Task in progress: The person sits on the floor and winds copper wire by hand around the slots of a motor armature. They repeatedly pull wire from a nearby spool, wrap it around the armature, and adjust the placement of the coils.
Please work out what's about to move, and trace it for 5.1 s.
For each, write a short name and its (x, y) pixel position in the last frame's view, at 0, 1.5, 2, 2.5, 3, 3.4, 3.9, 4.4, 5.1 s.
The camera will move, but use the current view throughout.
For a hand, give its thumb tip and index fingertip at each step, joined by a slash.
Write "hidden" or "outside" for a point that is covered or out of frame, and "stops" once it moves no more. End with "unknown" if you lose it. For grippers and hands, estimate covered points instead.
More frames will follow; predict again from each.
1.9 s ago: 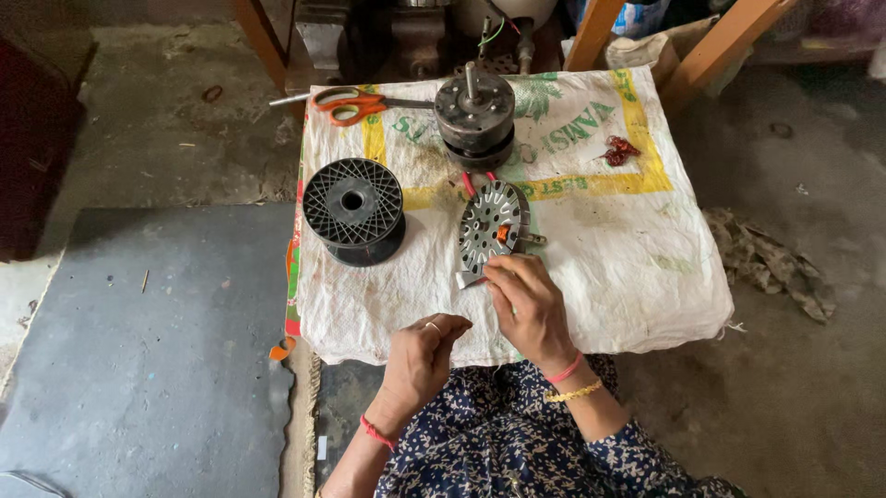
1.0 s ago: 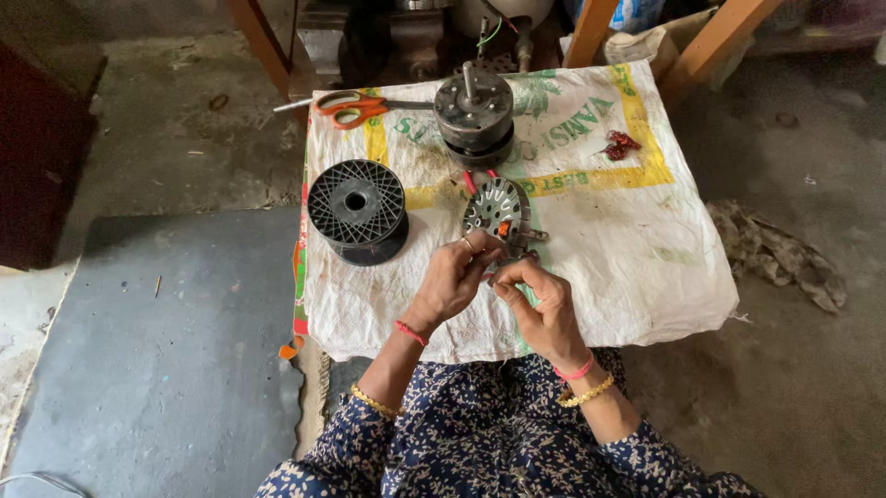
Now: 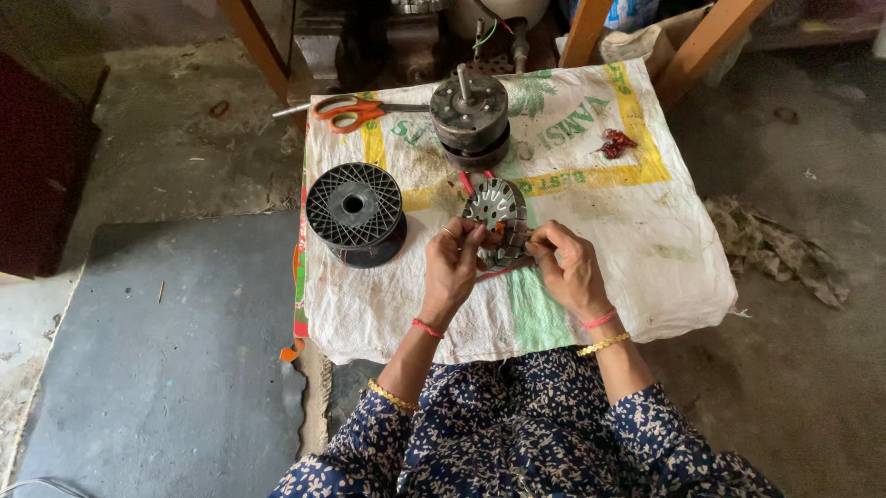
thin copper wire strand: (505, 235) (487, 214) (475, 217) (466, 247) (465, 248) (464, 247) (466, 244) (466, 244) hidden
left hand: (481, 228)/(488, 234) (468, 195)/(471, 206) (460, 206)/(457, 218) (441, 251)/(438, 257) (457, 251)/(459, 264) (457, 252)/(459, 264) (457, 249)/(460, 263) (475, 240)/(471, 248) (503, 230)/(471, 243)
right hand: (526, 243)/(531, 249) (539, 224)/(542, 220) (536, 232)/(535, 223) (537, 238)/(544, 238) (495, 228)/(524, 193) (495, 226)/(519, 194) (496, 221)/(519, 191) (534, 230)/(527, 221) (522, 240)/(519, 240)

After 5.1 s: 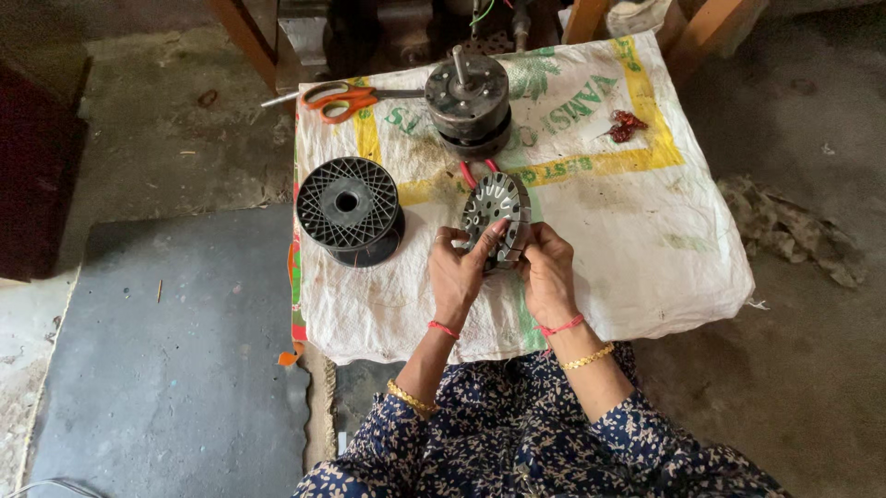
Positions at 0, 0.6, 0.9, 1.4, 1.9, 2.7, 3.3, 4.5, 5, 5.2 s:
thin copper wire strand: hidden hidden hidden hidden (532, 234) (499, 279) (523, 246) (476, 229) (475, 296) (475, 296)
left hand: (500, 227)/(467, 241) (497, 223)/(465, 240) (506, 229)/(463, 245) (500, 221)/(467, 242) (458, 241)/(455, 244) (496, 268)/(507, 260) (504, 235)/(503, 231) (458, 229)/(451, 234) (466, 309)/(461, 312) (475, 303)/(468, 301)
right hand: (520, 236)/(518, 237) (516, 233)/(518, 234) (522, 232)/(510, 234) (521, 232)/(514, 230) (531, 246)/(530, 241) (498, 289)/(492, 289) (540, 256)/(536, 256) (531, 232)/(525, 230) (503, 284)/(497, 267) (481, 309)/(473, 298)

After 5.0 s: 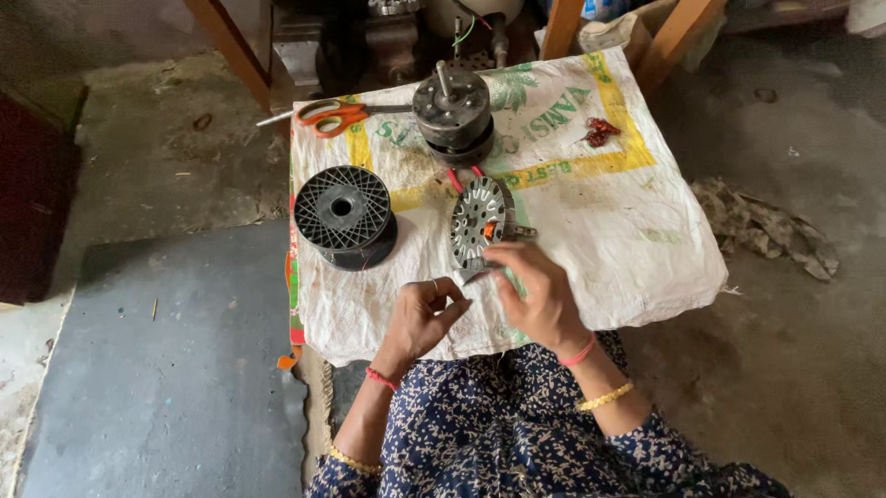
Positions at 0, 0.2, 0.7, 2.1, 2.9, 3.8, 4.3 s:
thin copper wire strand: (472, 288) (472, 285) (500, 263) (502, 225) (467, 298) (507, 242) (505, 234)
left hand: (463, 300)/(459, 303) (472, 292)/(466, 291) (490, 257)/(491, 253) (473, 219)/(464, 232) (457, 310)/(448, 315) (495, 241)/(486, 238) (481, 231)/(475, 236)
right hand: (497, 272)/(491, 256) (478, 296)/(470, 286) (507, 273)/(507, 267) (524, 229)/(521, 233) (471, 290)/(462, 266) (520, 255)/(516, 250) (527, 243)/(527, 244)

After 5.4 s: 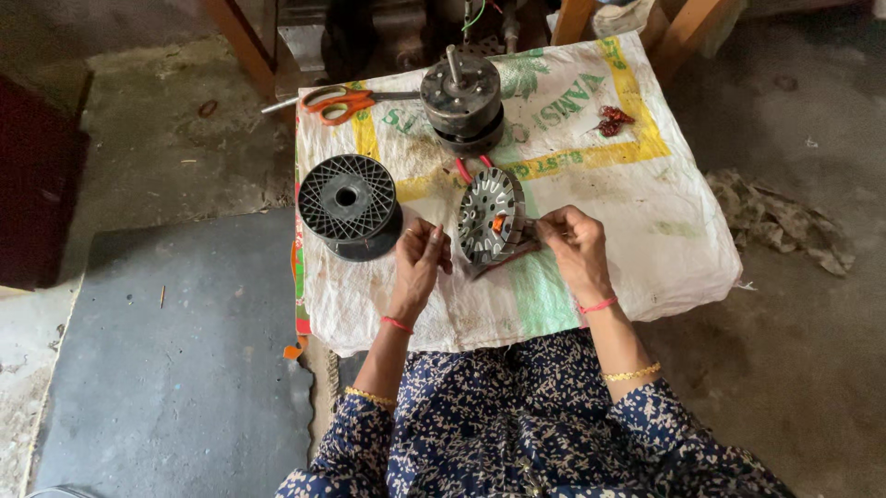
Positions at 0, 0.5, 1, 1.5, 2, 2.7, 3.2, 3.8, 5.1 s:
thin copper wire strand: (457, 228) (468, 284) (494, 269) (515, 239) (518, 222) (460, 228) hidden hidden (455, 269)
left hand: (436, 226)/(438, 236) (464, 297)/(463, 293) (492, 261)/(489, 260) (501, 235)/(490, 231) (494, 215)/(483, 219) (436, 230)/(426, 239) (459, 249)/(458, 214) (456, 229)/(462, 219) (445, 276)/(430, 278)
right hand: (539, 225)/(541, 226) (476, 297)/(470, 268) (499, 285)/(497, 275) (534, 249)/(536, 247) (536, 229)/(541, 227) (533, 234)/(535, 232) (503, 269)/(506, 236) (506, 264)/(504, 241) (500, 265)/(497, 257)

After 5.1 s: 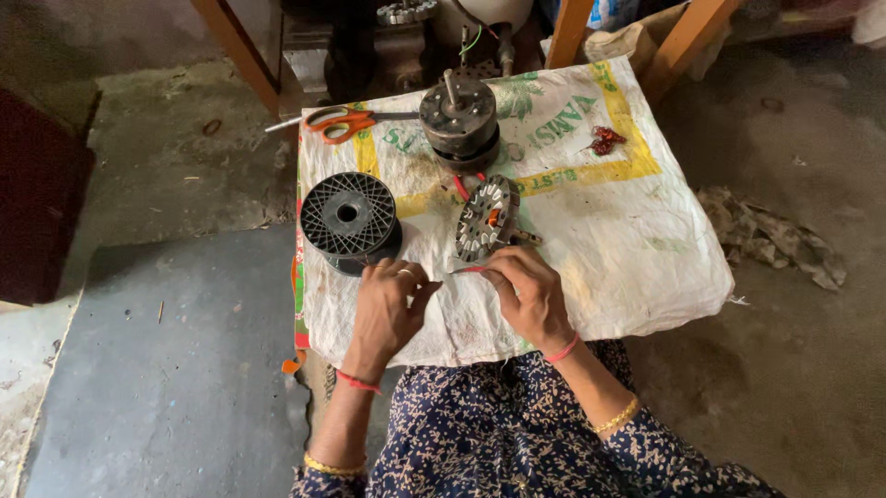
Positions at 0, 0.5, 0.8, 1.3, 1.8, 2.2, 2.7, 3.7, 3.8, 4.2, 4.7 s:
black plastic wire spool: (350, 221) (347, 220) (356, 229) (376, 241) (354, 236) stops
thin copper wire strand: (448, 277) (400, 269) (401, 274) (410, 219) (438, 244) (322, 213) (430, 324) (166, 308) (129, 306) (239, 151) (203, 432)
left hand: (439, 284)/(424, 286) (334, 264)/(328, 261) (332, 270)/(327, 266) (346, 183)/(338, 180) (394, 234)/(377, 227) (203, 169)/(168, 182) (357, 331)/(333, 317) (53, 213)/(112, 188) (149, 239)/(196, 208) (254, 19)/(264, 1) (295, 344)/(332, 306)
right hand: (492, 273)/(490, 265) (471, 272)/(476, 272) (474, 268)/(480, 269) stops

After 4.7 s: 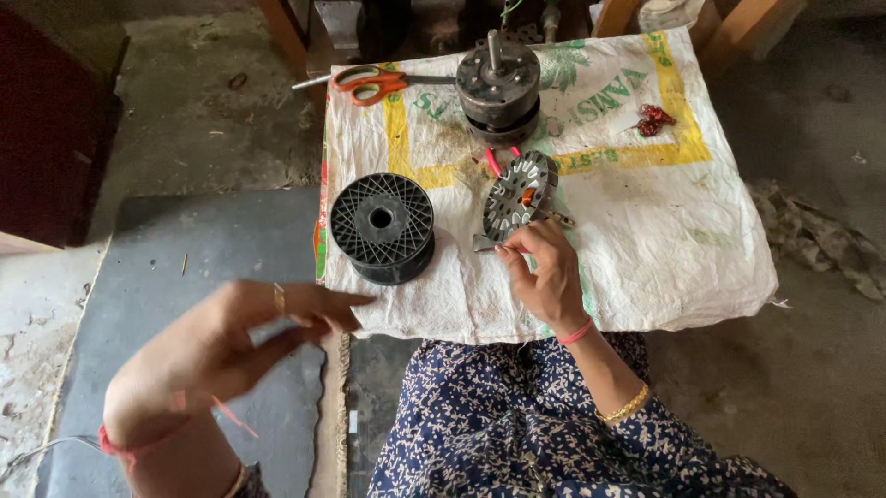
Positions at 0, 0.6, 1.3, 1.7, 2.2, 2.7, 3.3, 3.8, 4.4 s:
thin copper wire strand: (226, 411) (295, 117) (317, 262) (185, 79) (223, 295) (233, 278) (497, 244) (488, 246) (498, 274)
left hand: (322, 330)/(361, 293) (428, 214)/(367, 177) (285, 219)/(317, 243) outside (3, 314)/(87, 335) (157, 390)/(55, 368) (502, 233)/(491, 235) (490, 217)/(495, 220) (487, 284)/(494, 286)
right hand: (504, 249)/(513, 254) (503, 252)/(514, 254) (502, 249)/(514, 251) (500, 249)/(511, 254) (505, 249)/(514, 254) (502, 252)/(512, 257) (498, 266)/(499, 255) (487, 283)/(487, 269) (513, 262)/(520, 227)

